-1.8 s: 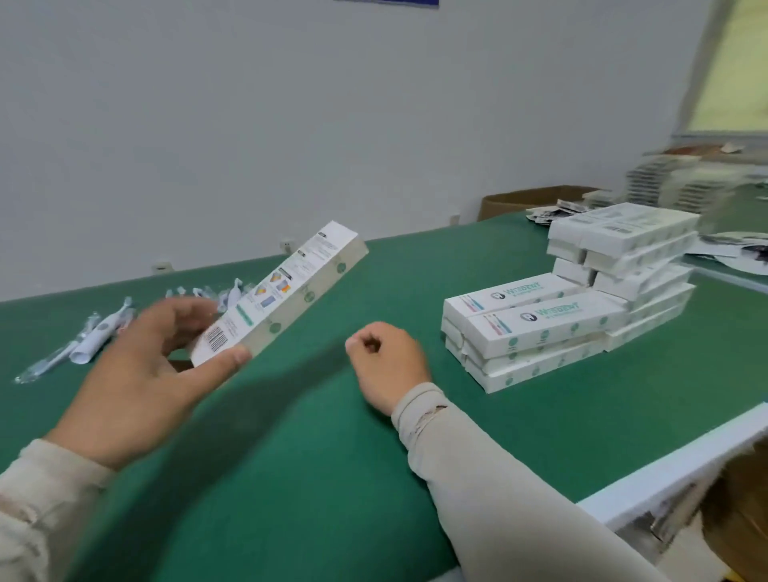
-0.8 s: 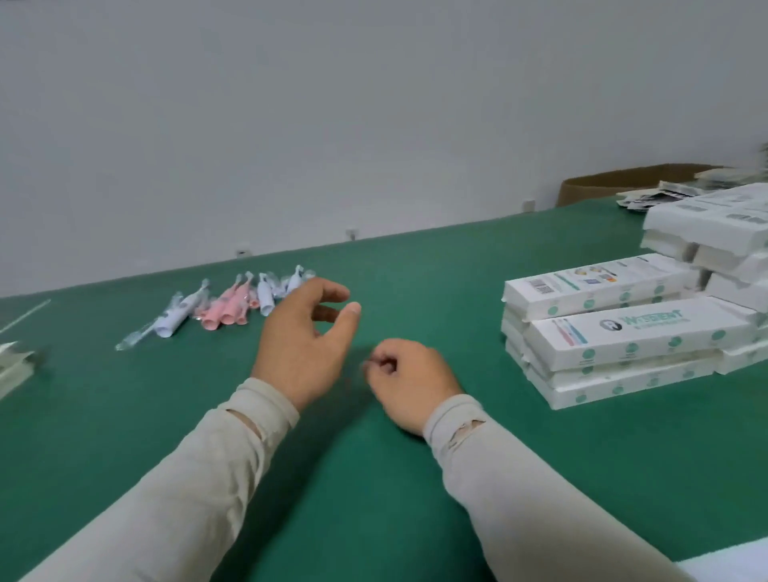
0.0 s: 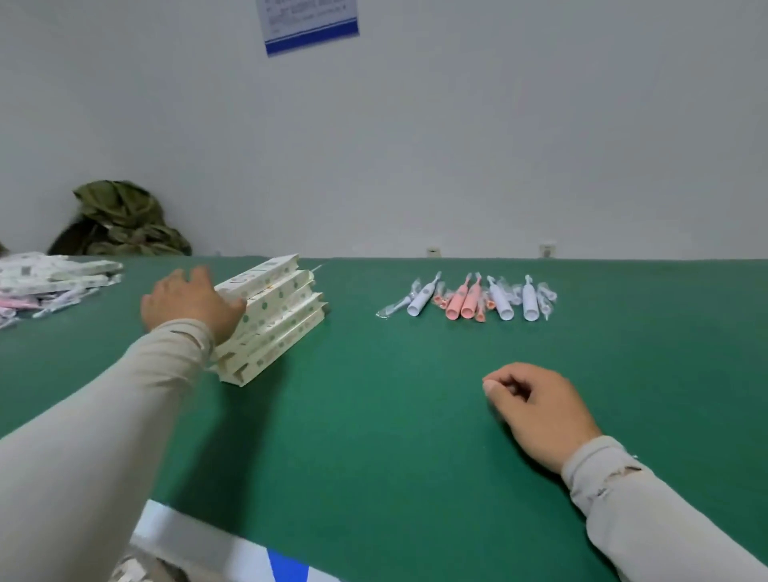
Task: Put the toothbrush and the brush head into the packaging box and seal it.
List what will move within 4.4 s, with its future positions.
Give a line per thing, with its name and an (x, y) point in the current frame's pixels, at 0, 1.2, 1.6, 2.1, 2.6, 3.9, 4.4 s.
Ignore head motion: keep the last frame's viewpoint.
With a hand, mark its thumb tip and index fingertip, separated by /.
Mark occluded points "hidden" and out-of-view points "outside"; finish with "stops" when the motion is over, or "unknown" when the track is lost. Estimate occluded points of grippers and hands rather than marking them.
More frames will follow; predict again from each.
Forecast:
white Wisdent toothbrush box: (246, 282) (497, 333) (450, 325) (468, 316) (478, 330) (522, 332) (507, 346)
left hand: (238, 297)/(199, 285) (504, 304)/(519, 304) (448, 299)/(472, 312) (491, 308)/(513, 328) (473, 306)/(519, 328) (513, 371)/(506, 338) (535, 375)/(510, 321)
right hand: (485, 387)/(485, 399) (521, 346)/(501, 368) (497, 362)/(513, 363) (516, 370)/(532, 372) (518, 379)/(521, 355) (597, 322)/(608, 321) (589, 352)/(582, 346)

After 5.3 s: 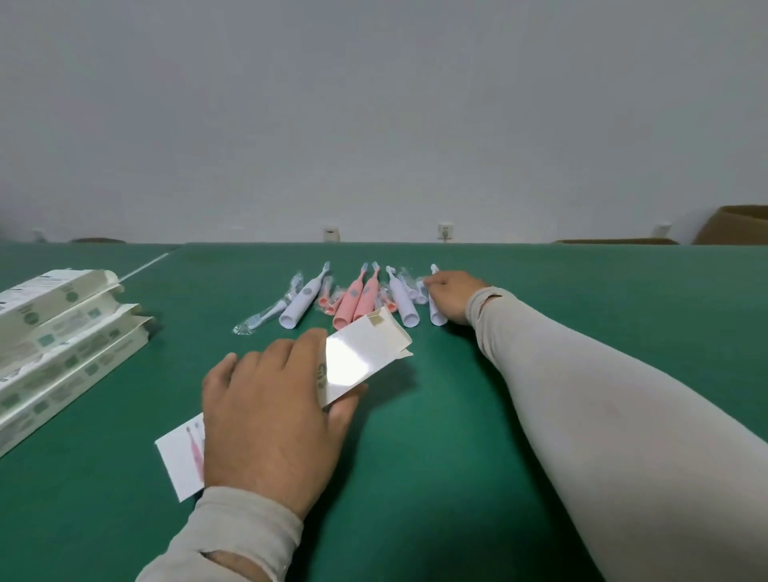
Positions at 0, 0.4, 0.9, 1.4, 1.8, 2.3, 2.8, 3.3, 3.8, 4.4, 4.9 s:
white Wisdent toothbrush box: (288, 402) (304, 401) (432, 456) (422, 453) (411, 448) (421, 465) (413, 453) (434, 447) (427, 415) (432, 412) (426, 393)
white electric toothbrush: (436, 300) (482, 320) (657, 490) outside outside (667, 500) (611, 474) (659, 493) (649, 467) hidden hidden
wrapped white brush head: (477, 299) (477, 299) (477, 299) (477, 299) (477, 299) hidden hidden hidden hidden hidden (580, 414)
left hand: (358, 390)/(321, 352) (382, 389)/(344, 340) (515, 504)/(475, 419) (498, 489)/(462, 408) (507, 484)/(459, 403) (523, 504)/(475, 412) (509, 494)/(469, 406) (491, 494)/(452, 380) (419, 462)/(392, 403) (430, 457)/(399, 399) (418, 446)/(392, 384)
right hand: (438, 287)/(430, 289) (474, 344)/(468, 334) (581, 462)/(595, 449) (743, 353)/(730, 401) (679, 390)/(691, 384) (590, 496)/(577, 440) (569, 443)/(570, 410) (573, 459)/(561, 464) (615, 438)/(610, 426) (614, 457)/(580, 437) (658, 434)/(673, 451)

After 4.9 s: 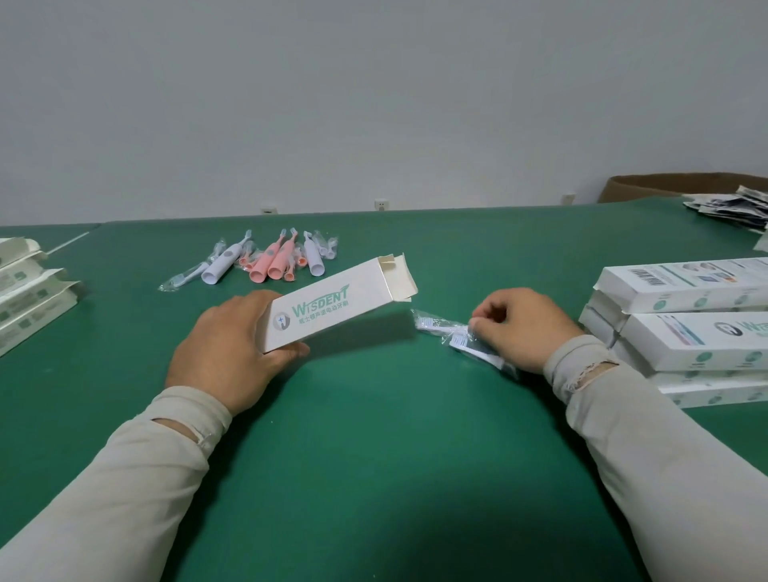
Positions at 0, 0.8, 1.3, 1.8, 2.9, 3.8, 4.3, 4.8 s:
white Wisdent toothbrush box: (310, 307) (321, 316) (330, 322) (322, 317) (321, 316) (341, 325) (336, 325) (331, 317)
wrapped white brush head: (442, 325) (456, 269) (424, 287) hidden hidden hidden hidden hidden
wrapped white brush head: (480, 352) (480, 352) (480, 352) (480, 352) (455, 273) hidden hidden hidden
left hand: (304, 343)/(284, 303) (313, 348)/(298, 307) (322, 352)/(308, 311) (314, 350)/(299, 308) (316, 349)/(297, 308) (332, 355)/(319, 312) (331, 360)/(314, 317) (329, 353)/(313, 311)
right hand: (471, 321)/(477, 330) (464, 265)/(468, 248) (427, 288)/(424, 285) (468, 287)/(469, 281) (472, 256)/(479, 250) (436, 305)/(432, 301) (433, 311)/(416, 281) (424, 296)/(402, 273)

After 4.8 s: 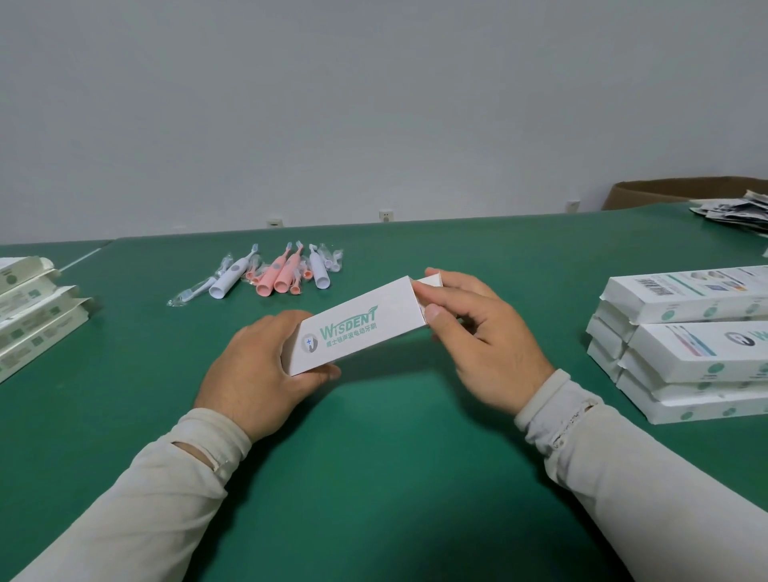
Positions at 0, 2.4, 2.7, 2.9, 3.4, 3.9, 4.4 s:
white Wisdent toothbrush box: (336, 331) (680, 326) (706, 328) (706, 325) (667, 321) stops
white Wisdent toothbrush box: (18, 271) (18, 271) (18, 271) (18, 271) (18, 271) (18, 271) outside
left hand: (335, 367)/(318, 325) (756, 350)/(727, 315) outside outside (485, 323)/(462, 311) (160, 395)/(149, 381) outside

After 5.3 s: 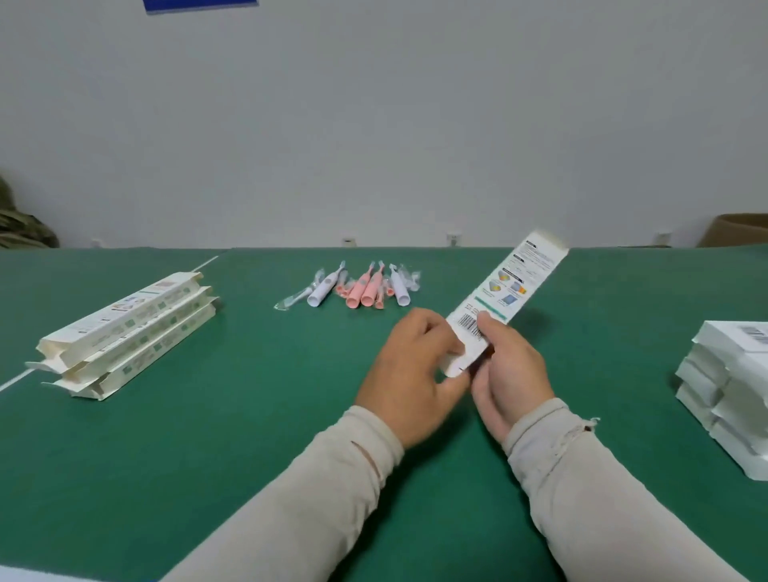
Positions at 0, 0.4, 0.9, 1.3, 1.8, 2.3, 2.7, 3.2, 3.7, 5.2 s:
white Wisdent toothbrush box: (502, 295) (393, 345) (361, 331) (331, 330) (342, 323) (337, 330) (341, 330) (364, 332) (366, 336) (380, 346)
left hand: (464, 370)/(457, 353) (393, 303)/(421, 326) (363, 305)/(382, 307) (349, 311)/(356, 314) (367, 305)/(380, 313) (362, 311)/(373, 327) (368, 311)/(377, 329) (392, 314)/(407, 327) (358, 307)/(415, 338) (418, 361)/(398, 320)
right hand: (476, 313)/(462, 307) (413, 346)/(383, 372) (411, 358)/(403, 368) (409, 357)/(404, 348) (383, 372)/(401, 372) (391, 389)/(387, 364) (391, 375)/(387, 369) (397, 365)/(407, 364) (404, 368)/(409, 355) (462, 333)/(462, 290)

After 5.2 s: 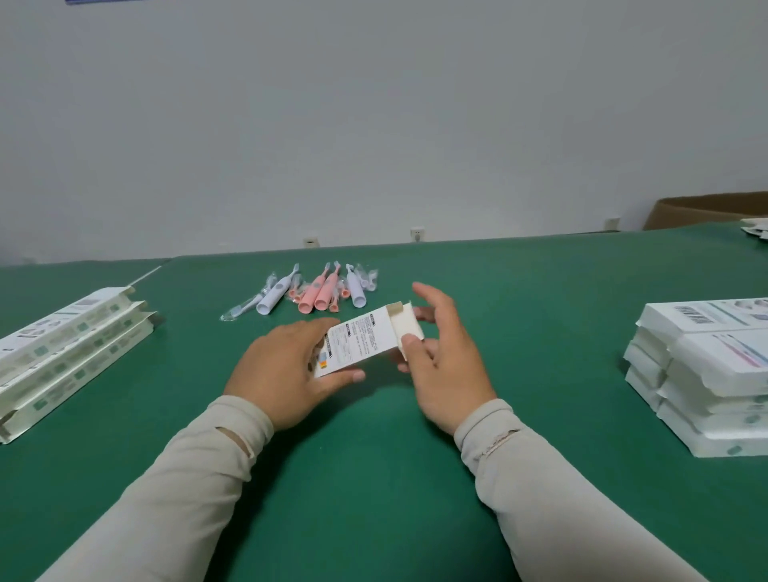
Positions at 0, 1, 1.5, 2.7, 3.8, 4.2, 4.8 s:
white Wisdent toothbrush box: (336, 352) (238, 338) (242, 334) (354, 368) (339, 367) (339, 367) (358, 367)
white electric toothbrush: (355, 287) (351, 285) (361, 275) (511, 296) (428, 353) (427, 352) hidden
wrapped white brush heads: (367, 278) (356, 271) hidden (470, 376) (470, 376) (470, 376) hidden
left hand: (364, 368)/(345, 324) (273, 333)/(239, 323) (280, 329)/(248, 318) (387, 392)/(376, 342) (380, 384)/(363, 329) (381, 384)/(364, 328) (389, 396)/(368, 331)
right hand: (410, 334)/(407, 289) (353, 283)/(348, 282) (373, 290)/(371, 275) (481, 308)/(483, 315) (473, 324)/(467, 333) (453, 352)/(444, 349) (441, 357)/(432, 355)

